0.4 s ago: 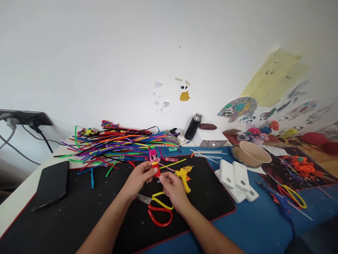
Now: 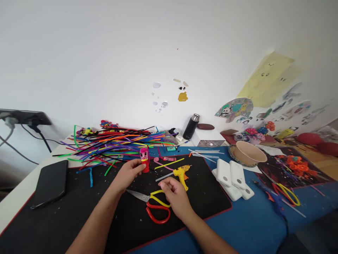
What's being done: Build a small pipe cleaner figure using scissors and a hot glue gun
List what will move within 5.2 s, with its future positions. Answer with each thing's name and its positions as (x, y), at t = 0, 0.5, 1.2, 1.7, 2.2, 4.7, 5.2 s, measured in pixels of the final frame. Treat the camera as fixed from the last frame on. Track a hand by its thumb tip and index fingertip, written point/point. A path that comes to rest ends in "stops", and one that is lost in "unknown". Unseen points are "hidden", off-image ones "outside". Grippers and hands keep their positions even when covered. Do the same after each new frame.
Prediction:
red and pink pipe cleaner figure: (145, 160) (146, 174) (147, 178) stops
left hand: (148, 165)/(145, 169) (146, 179)/(144, 184) (144, 183)/(144, 180) (146, 183)/(144, 181) (146, 177)/(143, 180) (150, 143)/(150, 141) (154, 136)/(155, 137)
right hand: (161, 181)/(160, 187) (167, 189)/(165, 195) (168, 191)/(164, 197) (167, 191)/(163, 197) (167, 191)/(165, 200) unknown

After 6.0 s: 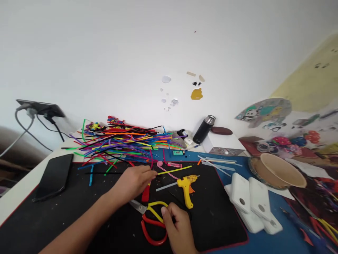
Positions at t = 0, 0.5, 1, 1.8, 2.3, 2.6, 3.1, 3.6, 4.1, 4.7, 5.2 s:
scissors with red and yellow handles: (148, 213) (149, 213) (122, 210) (103, 209) stops
long black pipe cleaner: (117, 174) (110, 179) (105, 179) (130, 167) (129, 170) (128, 171) (120, 176) stops
left hand: (153, 174)/(158, 175) (145, 173)/(149, 171) (143, 172)/(146, 169) (149, 169)/(153, 166) (149, 170)/(149, 169) (151, 173)/(151, 172) (152, 176)/(154, 174) (151, 176)/(155, 174) (150, 176)/(155, 174) (152, 178)/(156, 176) (150, 173)/(151, 171)
right hand: (163, 207)/(170, 224) (160, 209)/(166, 227) (130, 210)/(135, 228) (162, 172)/(162, 184) (168, 172)/(165, 176) (162, 175)/(161, 174) (161, 177)/(159, 178) (161, 178)/(159, 179) (159, 178)/(159, 173) (160, 179)/(159, 182) (161, 179)/(159, 180)

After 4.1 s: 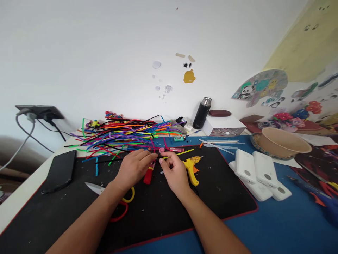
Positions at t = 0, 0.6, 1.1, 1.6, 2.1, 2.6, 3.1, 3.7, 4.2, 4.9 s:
scissors with red and yellow handles: (109, 195) (109, 195) (109, 195) (109, 195) (111, 196) (114, 196) (150, 157) (146, 156) (143, 149) (144, 149)
long black pipe cleaner: (121, 159) (122, 159) (120, 160) (107, 161) (97, 160) (94, 159) (114, 155) (138, 149) (131, 145) (133, 145)
yellow hot glue gun: (191, 167) (191, 167) (191, 167) (191, 167) (191, 167) (191, 167) (191, 167) (191, 167) (190, 166) (201, 160)
left hand: (151, 158)/(157, 157) (154, 159)/(158, 158) (151, 156)/(153, 154) (139, 146)/(142, 145) (128, 140)/(131, 139) (124, 138)/(127, 137) unknown
right hand: (161, 159)/(160, 156) (162, 160)/(162, 164) (162, 159)/(161, 162) (179, 173)/(178, 177) (115, 212)/(120, 195) (118, 211)/(118, 203) (144, 172)/(152, 168) (156, 177)/(157, 176) (191, 179)/(194, 172) (205, 171)/(203, 164)

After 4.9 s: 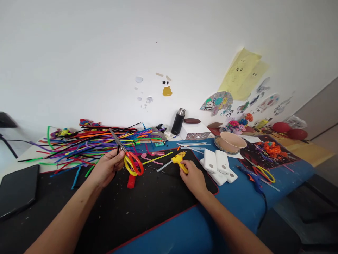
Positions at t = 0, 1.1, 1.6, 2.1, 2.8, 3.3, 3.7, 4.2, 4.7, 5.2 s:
scissors with red and yellow handles: (128, 155) (125, 157) (134, 163) (143, 155) (139, 160) (119, 164) (114, 159) (115, 161) (120, 164) (124, 165)
long black pipe cleaner: (118, 151) (118, 151) (105, 174) (111, 169) (117, 168) (107, 153) (104, 151) (106, 151) (111, 153) (116, 155)
translucent white glue sticks: (192, 147) (192, 147) (192, 147) (192, 147) (192, 147) (192, 147) (186, 142) (191, 146) (191, 144) (190, 142)
left hand: (126, 151)/(123, 158) (126, 151)/(122, 159) (136, 159)/(133, 162) (130, 152)/(129, 150) (132, 154)/(129, 163) (118, 157)/(118, 158) (114, 153)/(113, 157) (117, 154)/(116, 158) (121, 156)/(120, 160) (125, 156)/(126, 160)
right hand: (182, 169)/(181, 163) (126, 164)/(128, 163) (128, 170)/(131, 160) (140, 156)/(138, 153) (140, 156)/(133, 162) (118, 173)/(118, 166) (182, 138)/(181, 143) (191, 154)/(191, 151) (191, 147)/(191, 147) (189, 141)/(187, 145)

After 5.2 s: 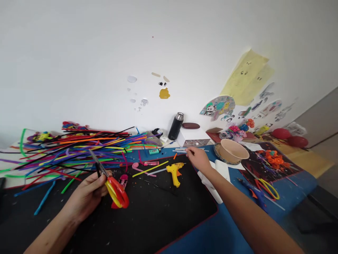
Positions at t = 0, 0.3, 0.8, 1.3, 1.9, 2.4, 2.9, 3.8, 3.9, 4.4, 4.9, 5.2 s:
scissors with red and yellow handles: (109, 180) (113, 179) (117, 182) (149, 164) (144, 169) (142, 173) (133, 182) (130, 191) stops
long black pipe cleaner: (98, 171) (101, 171) (107, 171) (71, 206) (61, 217) (64, 209) (59, 206) (64, 205) stops
left hand: (108, 173)/(112, 175) (111, 174)/(114, 176) (116, 175)/(118, 179) (128, 190)/(121, 185) (116, 184)/(113, 180) (112, 172)/(112, 175) (107, 170)/(111, 171) (112, 173)/(115, 172) stops
right hand: (187, 150)/(185, 153) (144, 181)/(142, 181) (109, 193)/(115, 184) (148, 163)/(145, 162) (144, 165)/(140, 167) (143, 167)/(136, 169) (138, 176)/(123, 177) (118, 194)/(118, 187) (117, 193)/(118, 187) (117, 195)/(117, 188) stops

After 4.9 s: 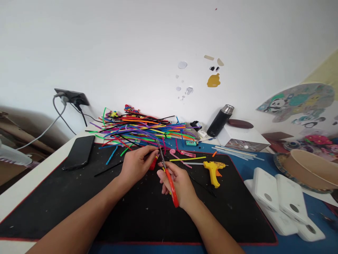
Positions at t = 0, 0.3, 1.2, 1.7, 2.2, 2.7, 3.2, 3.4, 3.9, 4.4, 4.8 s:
scissors with red and yellow handles: (167, 172) (166, 172) (166, 171) (166, 172) (166, 171) (166, 171) (166, 170) (166, 171) (166, 172) (175, 184) (176, 194)
long black pipe cleaner: (123, 162) (123, 162) (123, 162) (124, 162) (123, 163) (123, 163) (124, 162) (124, 163) (123, 162) (131, 168) (134, 170)
left hand: (156, 152)/(157, 152) (156, 152)/(158, 152) (156, 152)/(158, 152) (156, 152)/(158, 152) (156, 152)/(158, 152) (156, 152)/(157, 153) (156, 152)/(158, 153) (156, 152)/(157, 153) (156, 152)/(157, 153) (164, 163)/(165, 166) (165, 172)/(165, 176)
right hand: (157, 171)/(156, 167) (157, 171)/(156, 166) (156, 172)/(156, 167) (156, 172)/(156, 167) (156, 173)/(156, 168) (156, 172)/(157, 168) (156, 172)/(157, 169) (156, 171)/(157, 169) (155, 170)/(157, 171) (163, 180)/(166, 186) (167, 190)/(170, 195)

